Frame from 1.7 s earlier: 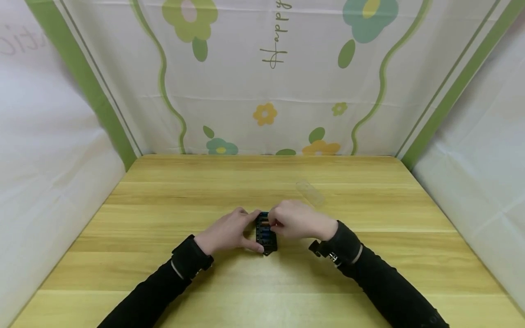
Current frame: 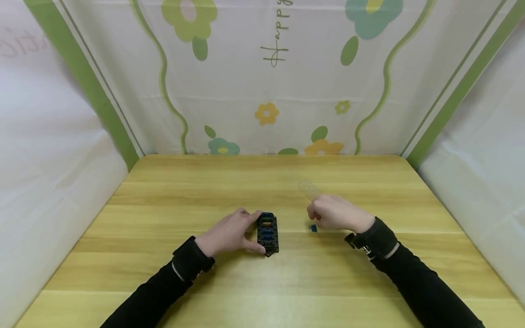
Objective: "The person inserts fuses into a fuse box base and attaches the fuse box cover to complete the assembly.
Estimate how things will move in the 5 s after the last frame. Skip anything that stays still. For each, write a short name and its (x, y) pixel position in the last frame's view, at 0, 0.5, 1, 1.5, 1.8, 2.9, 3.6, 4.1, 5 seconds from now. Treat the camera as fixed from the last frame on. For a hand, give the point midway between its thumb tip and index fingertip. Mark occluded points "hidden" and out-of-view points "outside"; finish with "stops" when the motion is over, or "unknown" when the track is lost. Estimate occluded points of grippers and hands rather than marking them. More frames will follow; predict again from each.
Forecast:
small blue blade fuse: (313, 228) (312, 228) (309, 229) (308, 229) (306, 229) hidden hidden hidden (302, 222)
right hand: (319, 221) (317, 227) (314, 230) (313, 231) (312, 229) (311, 226) stops

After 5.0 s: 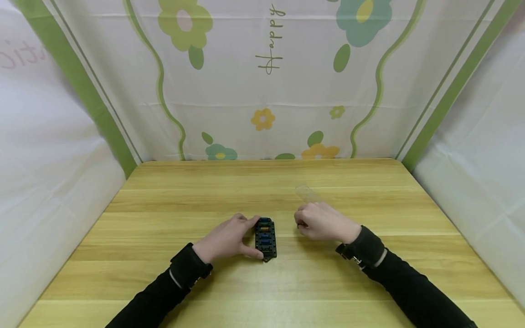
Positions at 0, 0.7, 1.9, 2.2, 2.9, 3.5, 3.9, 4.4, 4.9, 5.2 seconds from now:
small blue blade fuse: (298, 226) (292, 226) (285, 229) (284, 231) (280, 236) (273, 237) (266, 240) (262, 242) stops
right hand: (304, 228) (293, 228) (285, 232) (284, 234) (280, 239) (274, 241) (268, 245) (263, 250) stops

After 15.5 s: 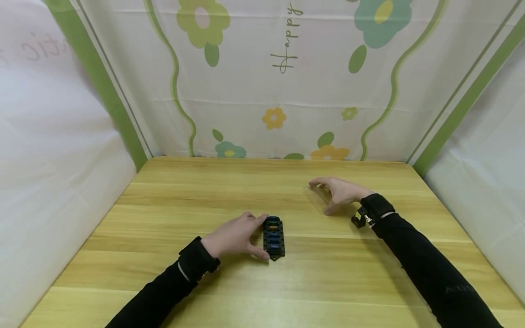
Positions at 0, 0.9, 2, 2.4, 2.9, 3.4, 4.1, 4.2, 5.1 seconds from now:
clear plastic fuse box cover: (317, 198) (313, 198) (293, 207) (286, 211) (283, 213) (283, 216) (280, 218) (280, 219) (276, 233)
left hand: (268, 237) (268, 223) (272, 209) (274, 210) (276, 216) (277, 216) (276, 218) (276, 220) (273, 233)
right hand: (318, 200) (314, 197) (292, 207) (286, 211) (284, 214) (282, 217) (280, 219) (281, 220) (277, 233)

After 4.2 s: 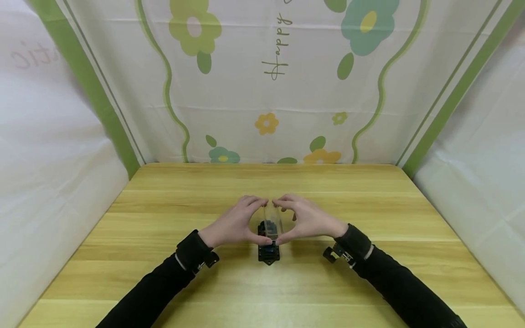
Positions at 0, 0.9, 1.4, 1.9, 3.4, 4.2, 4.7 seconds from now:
clear plastic fuse box cover: (272, 220) (269, 235) stops
left hand: (269, 222) (267, 235) stops
right hand: (274, 222) (270, 235) stops

